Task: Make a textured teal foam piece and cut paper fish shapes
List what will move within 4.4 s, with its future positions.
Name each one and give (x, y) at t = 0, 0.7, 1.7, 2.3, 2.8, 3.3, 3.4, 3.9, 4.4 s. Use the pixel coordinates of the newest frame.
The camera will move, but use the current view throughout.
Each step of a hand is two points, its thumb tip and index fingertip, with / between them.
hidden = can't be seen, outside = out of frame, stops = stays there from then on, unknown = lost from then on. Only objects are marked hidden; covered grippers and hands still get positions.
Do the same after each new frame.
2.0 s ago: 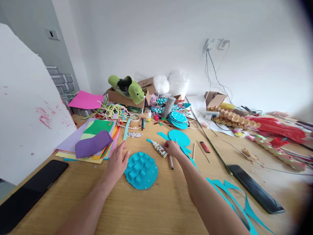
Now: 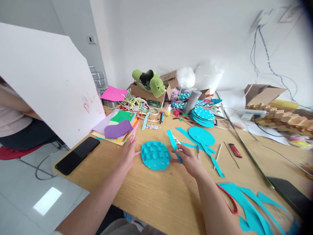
teal foam strip: (174, 144) (157, 152) (156, 156) (153, 161) stops
left hand: (136, 137)/(135, 134) (146, 137)/(148, 137) (151, 151)/(152, 144) (135, 159)/(140, 145) (135, 163)/(142, 147) (137, 165)/(145, 150) (137, 166)/(146, 150) (138, 167)/(149, 152) (140, 168)/(150, 153)
right hand: (175, 149)/(176, 151) (166, 152)/(170, 160) (163, 155)/(170, 163) (159, 158)/(168, 166) (159, 158)/(166, 166) stops

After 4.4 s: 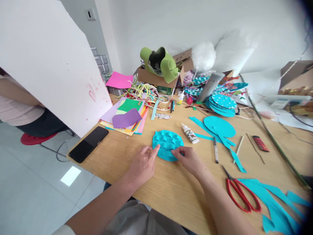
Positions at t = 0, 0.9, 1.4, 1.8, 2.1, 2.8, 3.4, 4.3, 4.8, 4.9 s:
left hand: (150, 159)/(161, 145) (154, 160)/(162, 151) (160, 158)/(161, 148) (160, 156)/(163, 146) (158, 155)/(163, 146) (153, 156)/(161, 146) (158, 156)/(160, 145) (156, 154)/(161, 146) (153, 156)/(160, 151) (153, 156)/(160, 151)
right hand: (169, 150)/(177, 159) (171, 147)/(177, 158) (171, 147)/(176, 158) (172, 146)/(178, 157) (171, 148)/(174, 155) (171, 157)/(166, 152) (162, 151)/(164, 148) (166, 152)/(168, 155) (168, 151)/(166, 153) (168, 151)/(166, 152)

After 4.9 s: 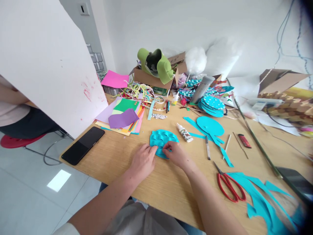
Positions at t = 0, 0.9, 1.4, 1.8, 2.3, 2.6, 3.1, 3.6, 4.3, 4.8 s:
left hand: (151, 155)/(158, 150) (150, 155)/(156, 149) (152, 152)/(156, 145) (147, 146)/(149, 138) (150, 142)/(149, 134) (151, 143)/(151, 135) (154, 146)/(154, 131) stops

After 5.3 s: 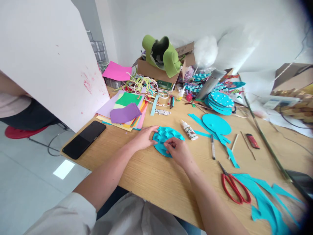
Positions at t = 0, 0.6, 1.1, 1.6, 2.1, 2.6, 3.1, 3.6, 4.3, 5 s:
left hand: (157, 144)/(160, 127) (152, 135)/(152, 126) (153, 138)/(155, 131) (155, 147)/(158, 146) (157, 148)/(158, 149) (155, 147)/(158, 150) stops
right hand: (165, 143)/(165, 146) (165, 139)/(166, 147) (165, 142)/(165, 146) (164, 143)/(164, 146) (164, 144)/(163, 145) (164, 146)/(162, 147) (163, 150)/(162, 150) stops

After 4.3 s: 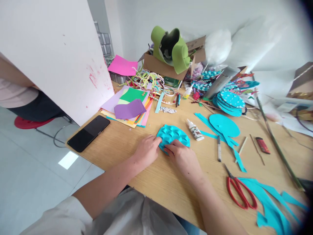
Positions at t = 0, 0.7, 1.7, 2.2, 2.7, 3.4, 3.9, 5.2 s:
left hand: (155, 145)/(161, 145) (158, 145)/(161, 146) (157, 145)/(161, 147) (157, 145)/(160, 148) (155, 145)/(160, 146) (160, 149)/(165, 146) stops
right hand: (167, 149)/(166, 150) (166, 147)/(165, 149) (165, 148)/(165, 151) (165, 149)/(164, 150) (170, 150)/(164, 150) stops

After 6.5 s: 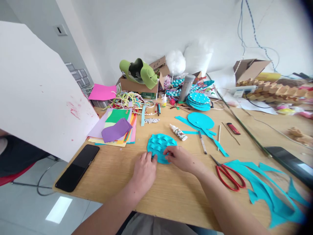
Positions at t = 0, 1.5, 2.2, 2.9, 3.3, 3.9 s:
left hand: (152, 163)/(156, 156) (159, 161)/(159, 160) (160, 158)/(160, 160) (158, 163)/(164, 157) stops
right hand: (168, 157)/(164, 157) (166, 155)/(172, 161) (169, 156)/(171, 161) (167, 154)/(169, 162) stops

